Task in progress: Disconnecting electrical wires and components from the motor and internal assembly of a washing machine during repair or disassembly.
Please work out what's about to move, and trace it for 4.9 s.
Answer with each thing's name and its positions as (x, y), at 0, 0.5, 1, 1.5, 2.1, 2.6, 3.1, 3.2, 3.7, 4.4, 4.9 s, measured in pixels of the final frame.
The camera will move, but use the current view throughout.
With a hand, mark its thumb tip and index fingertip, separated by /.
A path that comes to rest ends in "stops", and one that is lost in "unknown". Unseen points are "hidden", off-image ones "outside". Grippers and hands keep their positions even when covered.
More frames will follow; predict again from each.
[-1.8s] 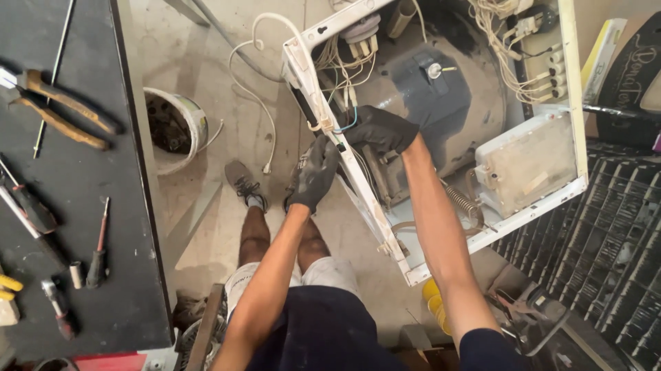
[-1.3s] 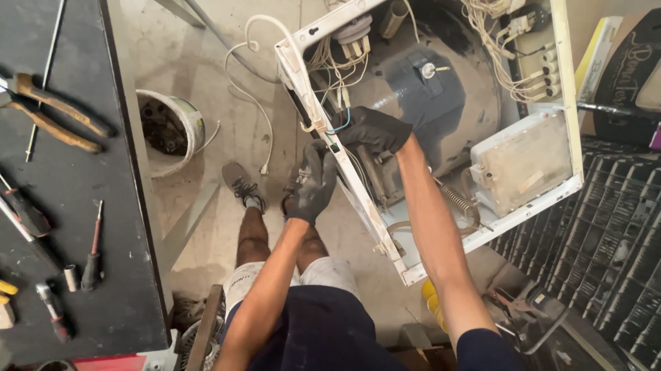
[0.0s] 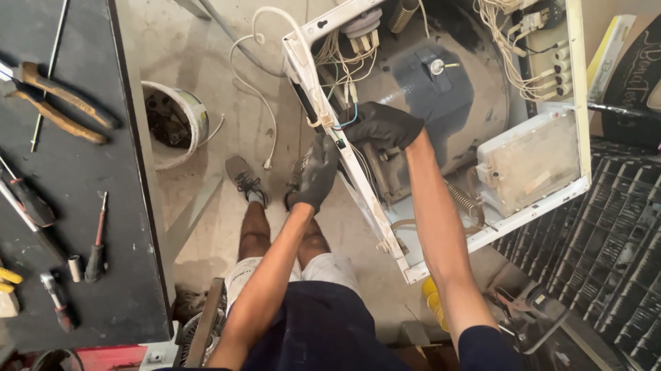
white power cord with green and blue leads: (321, 121) (321, 121) (321, 121) (321, 121) (313, 116) (314, 116) (315, 117) (315, 117) (288, 129) (309, 148) (309, 148)
left hand: (331, 140)/(331, 142) (329, 138)/(332, 149) (314, 145)/(323, 159) (330, 137)/(343, 143) (325, 146)/(332, 148) (320, 145)/(331, 155) (317, 144)/(326, 156) (317, 142)/(327, 157) (299, 179)/(300, 163) (274, 200)/(281, 198) (78, 273)/(103, 265)
right hand: (343, 139)/(337, 127) (335, 137)/(331, 129) (349, 133)/(356, 124) (336, 137)/(337, 132) (338, 139)/(336, 135) (339, 141)/(340, 132) (342, 141)/(343, 134) (345, 138)/(346, 132) (403, 126)/(408, 126) (318, 219)/(320, 212) (118, 244)/(124, 234)

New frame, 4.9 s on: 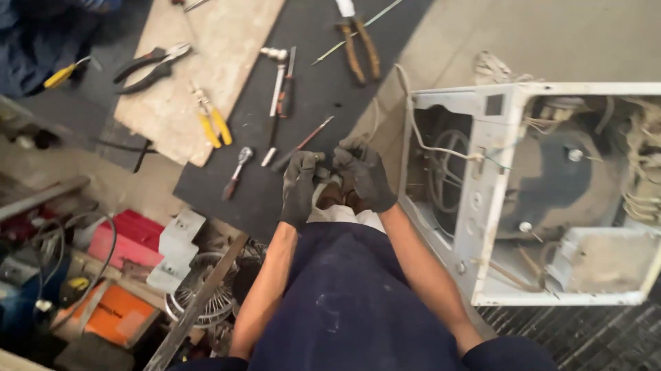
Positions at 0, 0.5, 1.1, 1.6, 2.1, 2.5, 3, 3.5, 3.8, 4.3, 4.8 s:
white power cord with green and blue leads: (473, 157) (473, 157) (473, 157) (473, 157) (473, 157) (473, 157) (473, 157) (473, 157) (473, 157) (473, 157) (500, 146)
small metal bolt with nut: hidden (339, 176) (392, 172) (376, 164) (379, 193) (383, 230) (401, 266) (449, 216) hidden hidden hidden
left hand: (314, 154)/(323, 158) (340, 170)/(335, 169) (380, 174)/(389, 162) (374, 165)/(368, 151) (355, 187)/(344, 182) (375, 239)/(376, 231) (395, 258)/(393, 248) (436, 209)/(443, 215) (456, 184)/(451, 189) (502, 178)/(497, 179) (508, 156)/(504, 157)
right hand: (341, 149)/(342, 145) (347, 179)/(354, 161) (392, 173)/(399, 160) (381, 163)/(384, 155) (362, 189)/(363, 176) (385, 230)/(391, 211) (408, 271)/(417, 256) (451, 224)/(454, 215) (492, 234)/(496, 228) (536, 173)/(537, 175) (535, 161)/(537, 162)

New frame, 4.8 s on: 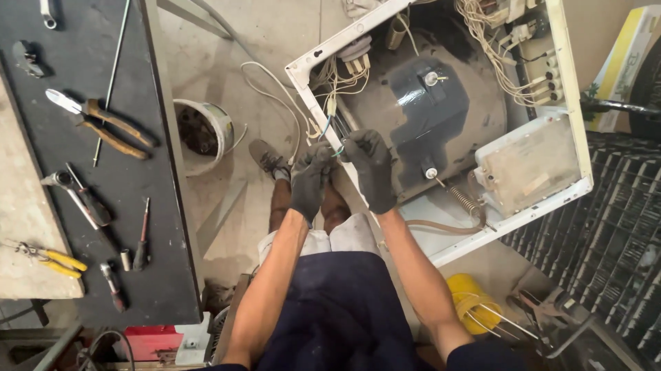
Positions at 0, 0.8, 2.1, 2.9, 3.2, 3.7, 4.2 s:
white power cord with green and blue leads: (318, 137) (315, 145) (311, 141) (303, 142) (294, 139) (301, 134) (303, 141)
left hand: (332, 142)/(330, 144) (327, 146)/(328, 154) (321, 142)/(323, 154) (305, 145)/(305, 157) (299, 144)/(296, 147) stops
right hand: (345, 141)/(351, 139) (333, 146)/(340, 143) (327, 143)/(335, 143) (306, 163)/(304, 150) (290, 165)/(289, 152) (272, 160)/(280, 157) (290, 172)/(296, 170)

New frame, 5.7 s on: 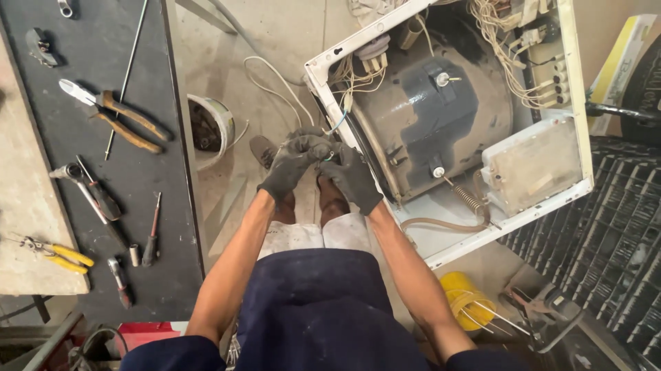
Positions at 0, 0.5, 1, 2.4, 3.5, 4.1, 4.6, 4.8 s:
white power cord with green and blue leads: (318, 132) (320, 136) (322, 139) (326, 141) (324, 141) (323, 144) (322, 142) (321, 149)
left hand: (328, 147)/(329, 145) (334, 146)/(333, 150) (334, 145)/(335, 151) (344, 165)/(343, 155) (337, 172)/(341, 153) (343, 168)/(350, 155) (344, 168)/(350, 154) (346, 165)/(342, 152)
right hand: (317, 167)/(319, 153) (323, 170)/(325, 162) (321, 165)/(322, 162) (356, 153)/(362, 141) (342, 158)/(350, 148) (340, 160)/(345, 154) (347, 168)/(354, 161) (346, 168)/(350, 165)

